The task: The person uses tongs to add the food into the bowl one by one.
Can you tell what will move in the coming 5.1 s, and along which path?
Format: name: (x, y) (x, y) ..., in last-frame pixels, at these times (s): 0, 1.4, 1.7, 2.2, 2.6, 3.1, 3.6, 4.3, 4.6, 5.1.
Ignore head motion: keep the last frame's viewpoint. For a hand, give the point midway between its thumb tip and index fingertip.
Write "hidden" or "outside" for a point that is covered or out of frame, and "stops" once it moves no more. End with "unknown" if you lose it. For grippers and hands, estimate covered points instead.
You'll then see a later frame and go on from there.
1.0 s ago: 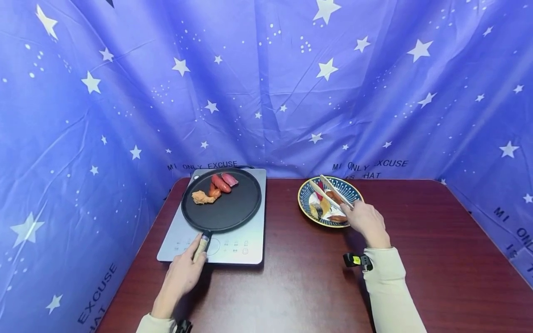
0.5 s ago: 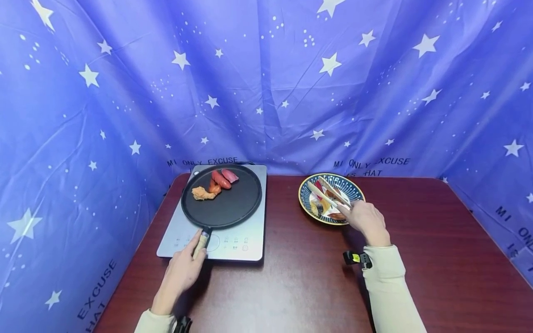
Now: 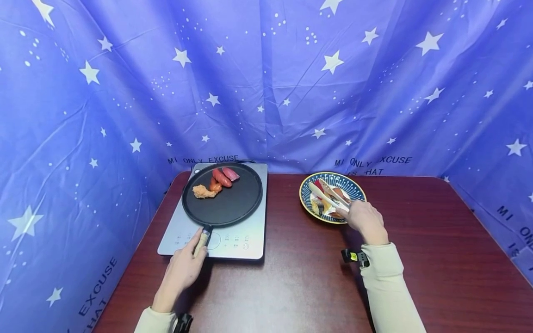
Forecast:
cream-tipped kitchen tongs: (333, 197) (335, 194) (335, 190) (331, 186) (328, 184) (322, 183) (311, 184) (279, 194) (267, 194) (264, 196)
dark red meat slice: (319, 186) (319, 182) (318, 175) (313, 170) (309, 167) (300, 164) (290, 167) (255, 179) (244, 180) (243, 184)
right hand: (351, 215) (353, 210) (357, 210) (354, 208) (351, 207) (347, 208) (338, 210) (306, 215) (293, 213) (287, 214)

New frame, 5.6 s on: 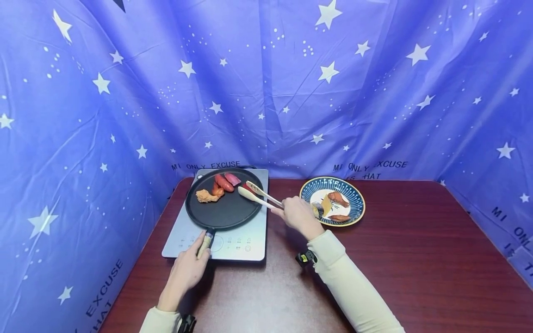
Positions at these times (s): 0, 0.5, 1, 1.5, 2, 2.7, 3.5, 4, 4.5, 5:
cream-tipped kitchen tongs: (266, 199) (266, 196) (264, 193) (261, 191) (259, 189) (258, 187) (265, 179) (311, 177) (337, 193) (354, 202)
right hand: (285, 213) (286, 211) (284, 208) (281, 203) (278, 201) (277, 199) (286, 193) (336, 196) (362, 206) (378, 219)

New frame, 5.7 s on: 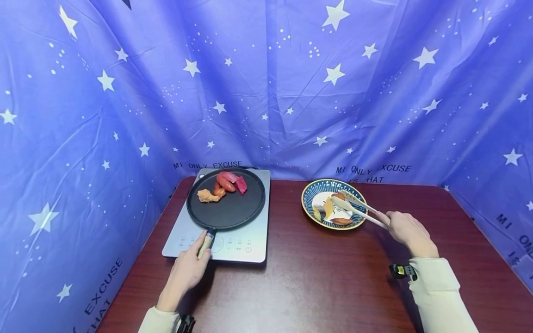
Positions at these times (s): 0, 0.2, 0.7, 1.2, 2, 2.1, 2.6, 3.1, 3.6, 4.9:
cream-tipped kitchen tongs: (361, 207) (361, 207) (360, 206) (361, 204) (359, 203) (359, 204) (356, 205) (355, 201) (353, 200) (346, 199)
right hand: (390, 222) (389, 222) (386, 219) (389, 216) (380, 219) (379, 219) (379, 222) (380, 220) (379, 218) (369, 220)

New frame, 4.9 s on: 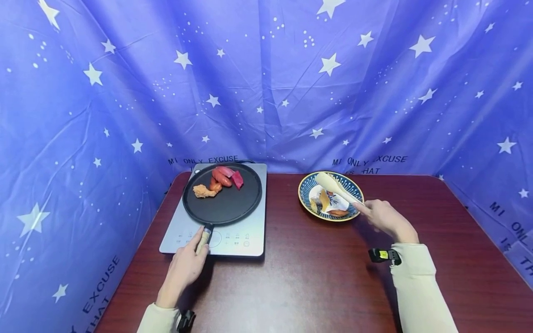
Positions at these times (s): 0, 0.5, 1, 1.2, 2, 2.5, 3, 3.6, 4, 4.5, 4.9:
cream-tipped kitchen tongs: (343, 191) (340, 189) (329, 187) (320, 187) (290, 187) (272, 187) (263, 190) (258, 198) (253, 203) (247, 206) (242, 208)
reddish-brown chicken drumstick: (331, 191) (327, 189) (316, 186) (307, 185) (277, 185) (261, 187) (250, 190) (246, 196) (240, 201) (234, 203) (228, 203)
right hand: (366, 212) (362, 210) (351, 208) (344, 207) (316, 206) (298, 206) (286, 209) (281, 214) (278, 219) (271, 221) (267, 223)

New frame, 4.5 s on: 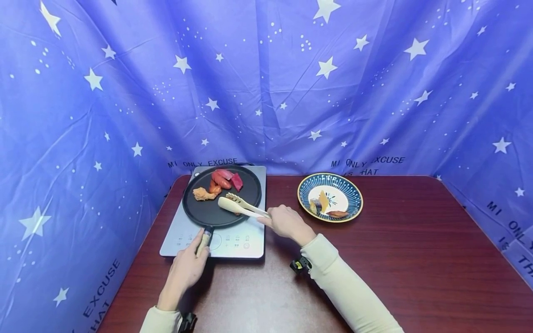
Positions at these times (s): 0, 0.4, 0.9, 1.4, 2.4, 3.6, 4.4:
cream-tipped kitchen tongs: (247, 207) (242, 209) (235, 212) (231, 212) (224, 211) (221, 209) (252, 196)
reddish-brown chicken drumstick: (234, 204) (228, 205) (221, 206) (216, 207) (209, 208) (206, 207) (204, 211)
right hand: (271, 223) (267, 225) (261, 225) (256, 225) (248, 222) (245, 219) (279, 212)

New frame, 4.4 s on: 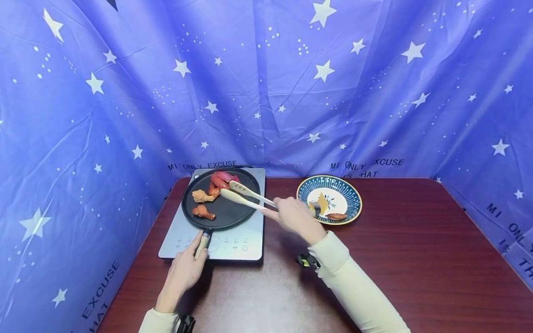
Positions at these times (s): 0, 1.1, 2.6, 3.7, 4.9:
cream-tipped kitchen tongs: (250, 198) (331, 204) (337, 207) (333, 211) (334, 196)
gray and yellow food piece: (314, 208) (314, 208) (321, 204) (319, 203) (323, 188)
right hand: (277, 214) (353, 223) (359, 225) (359, 230) (361, 218)

